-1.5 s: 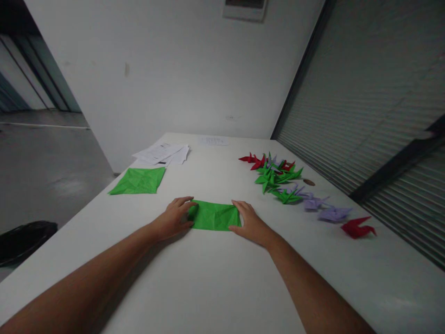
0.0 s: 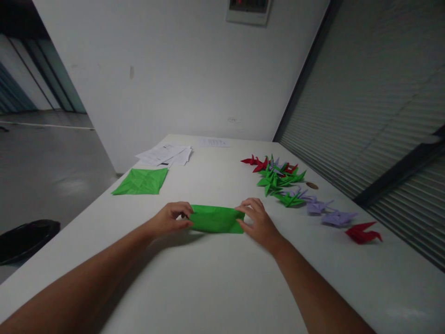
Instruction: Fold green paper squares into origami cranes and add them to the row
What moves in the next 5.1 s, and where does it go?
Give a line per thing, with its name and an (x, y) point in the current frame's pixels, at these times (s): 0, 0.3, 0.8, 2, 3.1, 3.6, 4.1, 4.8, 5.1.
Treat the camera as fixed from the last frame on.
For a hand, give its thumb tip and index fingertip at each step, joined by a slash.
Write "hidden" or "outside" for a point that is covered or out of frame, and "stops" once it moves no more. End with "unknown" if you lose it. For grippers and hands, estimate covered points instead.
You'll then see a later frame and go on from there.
green origami paper sheet: (216, 219) (213, 228) (216, 229) (214, 218) (213, 211) (214, 212) (214, 212) (212, 215) (213, 216)
left hand: (193, 225)/(189, 223) (191, 228)/(197, 230) (195, 236)/(202, 236) (184, 219)/(198, 212) (188, 219)/(194, 218) (189, 216)/(189, 215) (188, 215)/(190, 198) (187, 216)/(195, 219) (189, 218)/(196, 219)
right hand: (240, 217)/(234, 211) (245, 218)/(239, 223) (247, 219)/(238, 222) (245, 221)/(231, 213) (243, 220)/(233, 219) (237, 218)/(238, 224) (233, 219)/(238, 227) (234, 222)/(240, 226) (236, 222)/(239, 222)

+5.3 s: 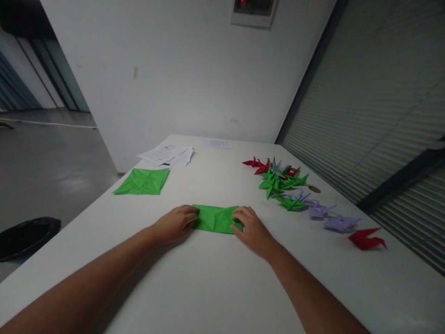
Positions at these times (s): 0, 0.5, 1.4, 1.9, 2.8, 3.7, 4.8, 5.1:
green origami paper sheet: (216, 220) (215, 221) (217, 222) (216, 221) (220, 222) (218, 221) (218, 232) (218, 233)
left hand: (190, 223)/(200, 222) (193, 226)/(205, 221) (191, 224)/(199, 214) (188, 224)/(195, 211) (192, 228)/(198, 204) (190, 226)/(193, 229) (196, 236)/(199, 213) (196, 234)/(200, 211)
right hand: (233, 226)/(231, 222) (224, 247)/(217, 223) (232, 241)/(231, 214) (234, 238)/(233, 213) (234, 237)/(234, 205) (238, 242)/(236, 228) (243, 247)/(248, 231) (243, 245)/(247, 229)

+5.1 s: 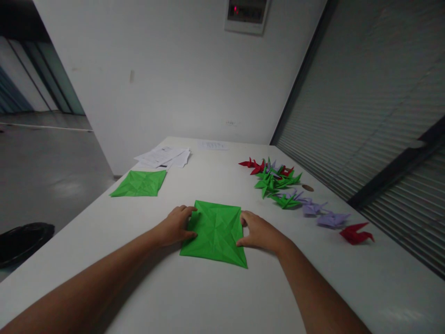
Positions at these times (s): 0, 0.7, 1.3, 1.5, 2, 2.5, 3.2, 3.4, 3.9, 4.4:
green origami paper sheet: (215, 232) (213, 225) (213, 221) (212, 222) (212, 222) (212, 222) (208, 220) (208, 221) (209, 215) (207, 211)
left hand: (193, 234)/(197, 211) (194, 225)/(196, 217) (194, 222)/(194, 214) (194, 220)/(193, 214) (194, 217)/(187, 213) (194, 217)/(189, 214) (192, 215)/(189, 211) (193, 215)/(189, 211) (192, 213)/(188, 210) (191, 212)/(186, 208)
right hand: (238, 243)/(243, 227) (232, 228)/(238, 209) (233, 218)/(241, 206) (231, 220)/(239, 209) (230, 222)/(230, 215) (231, 221)/(229, 214) (231, 227)/(236, 209) (231, 228)/(231, 217) (234, 214)/(235, 206) (231, 219)/(235, 207)

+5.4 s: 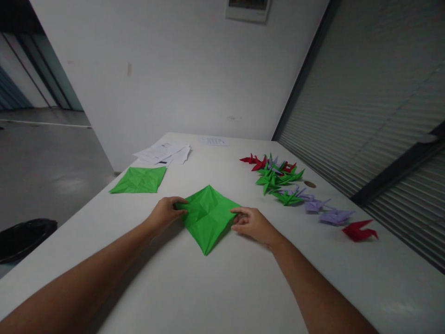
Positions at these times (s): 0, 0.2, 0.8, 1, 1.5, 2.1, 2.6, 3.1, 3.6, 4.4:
left hand: (186, 212)/(186, 204) (186, 212)/(186, 205) (187, 212)/(189, 208) (187, 213)/(189, 208) (186, 215)/(190, 206) (190, 213)/(192, 204) (190, 225)/(190, 192) (196, 212)/(191, 198) (201, 219)/(196, 202) (198, 215)/(196, 205)
right hand: (231, 228)/(228, 212) (230, 223)/(230, 213) (230, 213)/(233, 215) (230, 219)/(232, 214) (235, 219)/(231, 211) (233, 218)/(231, 209) (241, 205)/(233, 206) (231, 214)/(233, 210) (228, 219)/(233, 210) (224, 229)/(228, 218)

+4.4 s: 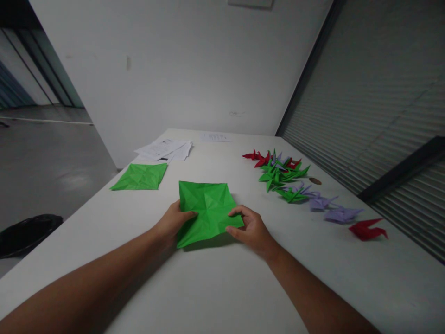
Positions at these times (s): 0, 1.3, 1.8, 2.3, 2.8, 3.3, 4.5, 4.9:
green origami paper sheet: (207, 213) (213, 217) (209, 215) (210, 222) (211, 222) (210, 224) (217, 217) (217, 214)
right hand: (226, 229)/(230, 217) (226, 221)/(227, 207) (235, 218)/(237, 195) (222, 241)/(223, 208) (219, 243)/(218, 216) (222, 240)/(219, 227) (218, 234)/(219, 233) (221, 228)/(219, 229)

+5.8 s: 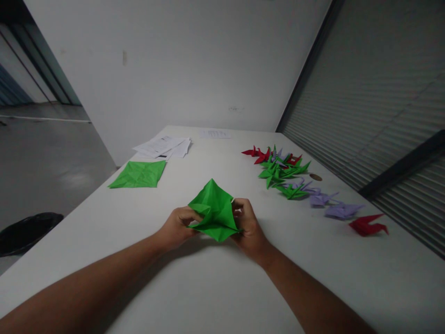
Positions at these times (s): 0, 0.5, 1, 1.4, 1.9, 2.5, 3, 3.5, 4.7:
green origami paper sheet: (215, 212) (214, 212) (215, 211) (215, 214) (214, 214) (214, 211) (214, 216) (216, 221) (213, 221)
left hand: (208, 230)/(204, 230) (207, 227)/(204, 228) (210, 227)/(210, 219) (206, 214)/(201, 212) (205, 213)/(196, 212) (201, 210)/(191, 204) (198, 212)/(193, 211) (210, 238)/(213, 237) (212, 263)/(218, 239)
right hand: (220, 228)/(223, 230) (222, 224)/(218, 214) (222, 221)/(219, 215) (219, 223)/(221, 224) (222, 215)/(229, 217) (227, 212)/(236, 209) (225, 216)/(233, 215) (227, 220)/(232, 217) (213, 244)/(210, 214)

